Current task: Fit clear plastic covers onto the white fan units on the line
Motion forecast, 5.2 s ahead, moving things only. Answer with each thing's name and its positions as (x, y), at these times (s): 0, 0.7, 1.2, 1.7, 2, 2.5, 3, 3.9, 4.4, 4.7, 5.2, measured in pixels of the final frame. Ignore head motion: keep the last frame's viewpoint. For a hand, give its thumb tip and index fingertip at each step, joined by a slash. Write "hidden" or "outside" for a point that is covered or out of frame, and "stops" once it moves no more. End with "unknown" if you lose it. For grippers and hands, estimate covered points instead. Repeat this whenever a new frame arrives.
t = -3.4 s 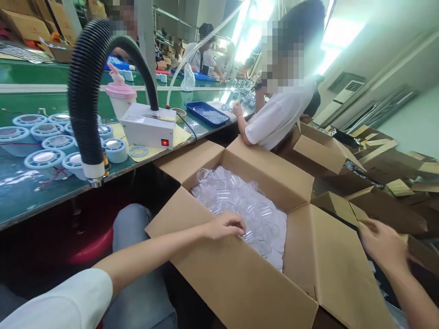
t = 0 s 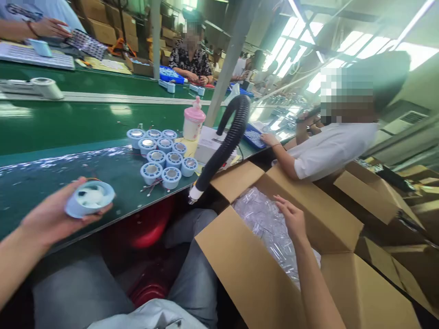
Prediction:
white fan unit: (90, 198) (103, 288) (120, 264) (141, 257) (132, 258) (162, 234) (185, 212) (155, 266) (154, 268) (153, 269) (151, 270)
clear plastic cover: (283, 210) (150, 255) (133, 258) (145, 255) (136, 257) (166, 235) (188, 213) (161, 265) (158, 266) (158, 268) (154, 270)
left hand: (88, 186)/(105, 185) (121, 271)/(126, 274) (127, 290)/(134, 243) (143, 277)/(150, 237) (129, 276)/(141, 236) (158, 248)/(164, 215) (185, 216)/(184, 200) (143, 307)/(162, 240) (141, 310)/(161, 242) (139, 314)/(159, 244) (136, 317)/(156, 237)
right hand: (275, 200)/(275, 213) (145, 276)/(138, 269) (135, 247)/(147, 258) (150, 248)/(150, 252) (143, 255)/(142, 252) (169, 251)/(174, 232) (186, 229)/(193, 215) (169, 286)/(170, 247) (169, 262)/(170, 244) (170, 247)/(169, 250) (168, 260)/(169, 250)

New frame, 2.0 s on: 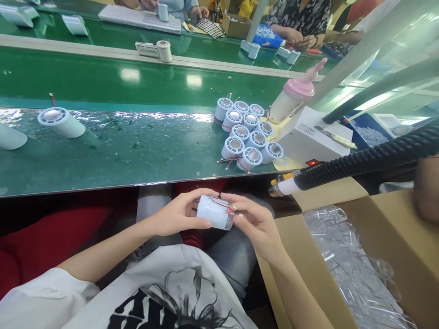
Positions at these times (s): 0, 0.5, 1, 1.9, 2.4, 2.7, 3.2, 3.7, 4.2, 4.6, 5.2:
white fan unit: (213, 212) (233, 203) (255, 193) (239, 233) (238, 233) (235, 234) (238, 234) (234, 234) (231, 233) (228, 226) (231, 230)
clear plastic cover: (219, 214) (238, 207) (258, 196) (245, 235) (244, 235) (241, 235) (243, 237) (240, 236) (236, 235) (232, 228) (236, 231)
left hand: (213, 227)/(220, 197) (233, 215)/(236, 187) (260, 198)/(256, 180) (222, 258)/(252, 213) (221, 260)/(252, 215) (220, 261)/(250, 216) (221, 264)/(250, 209) (218, 265)/(247, 210) (218, 261)/(246, 216) (225, 252)/(236, 208) (225, 258)/(239, 209)
right hand: (229, 216)/(225, 212) (237, 222)/(246, 208) (253, 209)/(261, 199) (252, 259)/(256, 224) (264, 241)/(253, 220) (260, 224)/(244, 222) (266, 239)/(254, 225) (261, 229)/(246, 224) (248, 207)/(237, 249) (246, 219)/(230, 228) (240, 257)/(244, 215)

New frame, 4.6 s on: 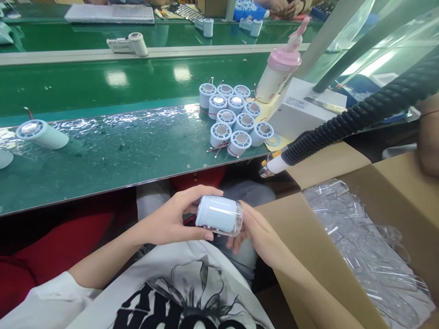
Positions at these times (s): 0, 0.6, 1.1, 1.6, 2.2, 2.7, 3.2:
white fan unit: (217, 214) (219, 217) (219, 218) (217, 224) (214, 222) stops
clear plastic cover: (222, 216) (224, 218) (223, 219) (223, 226) (222, 222) (219, 221) (216, 222)
left hand: (213, 240)/(223, 196) (214, 245)/(226, 196) (212, 238)/(224, 195) (202, 250)/(218, 205) (203, 243)/(212, 222) (203, 245)/(210, 221) (204, 236)/(217, 195)
right hand: (235, 204)/(222, 216) (230, 242)/(231, 201) (228, 242)/(229, 206) (236, 234)/(235, 227) (233, 254)/(233, 206) (228, 252)/(233, 207) (224, 243)/(223, 209)

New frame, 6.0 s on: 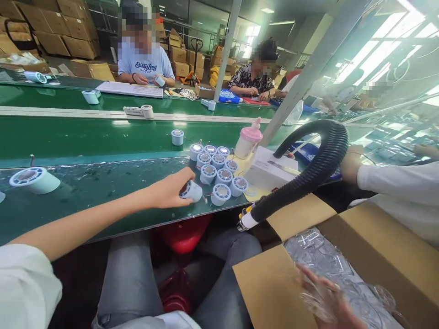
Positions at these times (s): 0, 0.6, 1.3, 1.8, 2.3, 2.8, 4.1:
white fan unit: (191, 191) (179, 278) (185, 273) (197, 269) (192, 270) (191, 280) (196, 283)
clear plastic cover: (316, 294) (210, 261) (210, 269) (205, 270) (204, 269) (202, 278) (204, 284)
left hand: (191, 198)/(196, 187) (191, 271)/(196, 267) (196, 271)/(201, 262) (201, 294)/(212, 250) (194, 295)/(206, 242) (187, 312)/(206, 249) (185, 314)/(208, 261)
right hand: (322, 290)/(298, 277) (209, 270)/(201, 265) (207, 281)/(203, 274) (213, 256)/(222, 276) (211, 291)/(208, 262) (210, 297)/(211, 262) (216, 250)/(200, 295)

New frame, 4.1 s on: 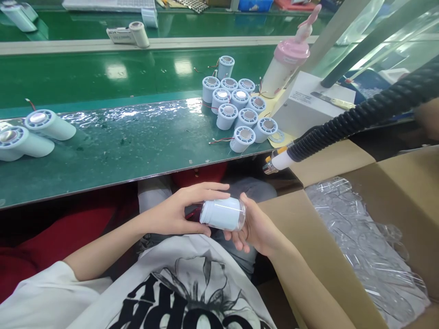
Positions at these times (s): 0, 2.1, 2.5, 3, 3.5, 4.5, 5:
white fan unit: (220, 214) (194, 52) stops
clear plastic cover: (226, 215) (194, 56) stops
white fan unit: (242, 139) (247, 129) (229, 162) (211, 203) (220, 201) (230, 208) (231, 210)
clear plastic cover: hidden (397, 221) (290, 212) (235, 197) (231, 204) (235, 209) (235, 211)
left hand: (209, 235)/(230, 197) (265, 142)/(236, 140) (226, 160)/(226, 154) (216, 205)/(223, 198) (220, 223)/(231, 190) (222, 230)/(237, 188) (217, 232)/(236, 191)
right hand: (235, 189)/(221, 222) (408, 213)/(364, 208) (279, 220)/(270, 195) (231, 208)/(226, 204) (243, 199)/(240, 212) (240, 227)/(241, 198) (245, 213)/(240, 199)

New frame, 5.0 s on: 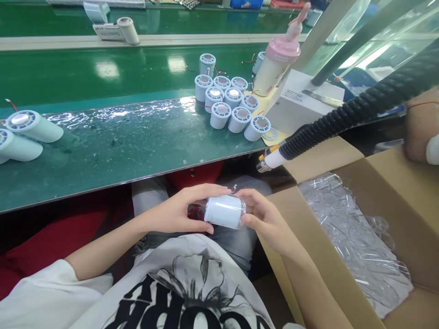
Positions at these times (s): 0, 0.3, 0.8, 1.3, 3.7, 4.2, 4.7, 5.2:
white fan unit: (224, 211) (222, 213) (262, 182) (258, 179) (185, 48) stops
clear plastic cover: (228, 212) (227, 213) (267, 186) (265, 183) (189, 52) stops
white fan unit: (219, 115) (219, 115) (219, 115) (219, 115) (197, 102) (205, 144) (204, 207) (213, 196)
clear plastic cover: hidden hidden hidden hidden hidden (281, 218) (227, 198) (228, 206)
left hand: (212, 233)/(230, 191) (213, 232)/(230, 190) (248, 184)/(251, 163) (239, 184)/(240, 164) (223, 94)/(204, 100) (208, 139)/(211, 142) (216, 173)/(217, 203) (222, 213)/(224, 185)
right hand: (238, 214)/(234, 199) (239, 203)/(234, 200) (263, 182)/(249, 185) (258, 175)/(244, 181) unknown

